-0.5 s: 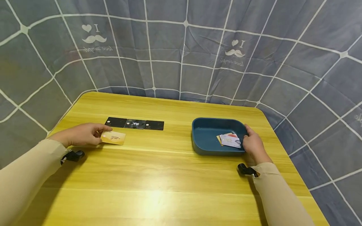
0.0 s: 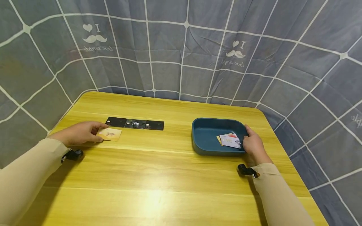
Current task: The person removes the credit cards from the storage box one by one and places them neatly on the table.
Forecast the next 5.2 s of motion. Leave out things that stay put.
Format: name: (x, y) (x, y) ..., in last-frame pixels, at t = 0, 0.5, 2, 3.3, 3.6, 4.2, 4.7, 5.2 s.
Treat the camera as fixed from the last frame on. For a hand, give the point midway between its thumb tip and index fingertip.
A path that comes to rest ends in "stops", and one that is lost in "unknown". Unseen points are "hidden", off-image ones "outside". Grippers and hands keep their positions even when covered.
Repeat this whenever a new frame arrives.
left hand: (105, 134) (106, 133) (105, 132) (106, 133) (112, 123) (171, 112) (223, 115) (233, 120)

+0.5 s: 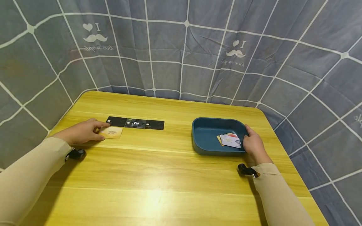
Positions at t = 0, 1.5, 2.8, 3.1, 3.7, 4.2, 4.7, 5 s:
left hand: (106, 133) (105, 131) (106, 132) (112, 122) (171, 111) (223, 115) (233, 120) (231, 123)

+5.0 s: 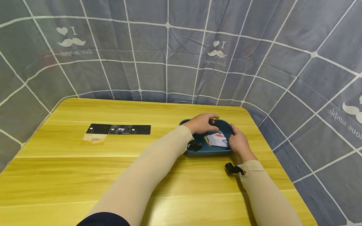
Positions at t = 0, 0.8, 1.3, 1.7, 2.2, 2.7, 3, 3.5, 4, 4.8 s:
white credit card: (218, 141) (218, 141) (218, 141) (218, 141) (218, 141) (218, 141) (218, 141) (218, 140) (218, 140) (215, 126)
left hand: (217, 123) (214, 138) (211, 141) (211, 141) (211, 142) (210, 140) (210, 140) (210, 139) (211, 139) (207, 125)

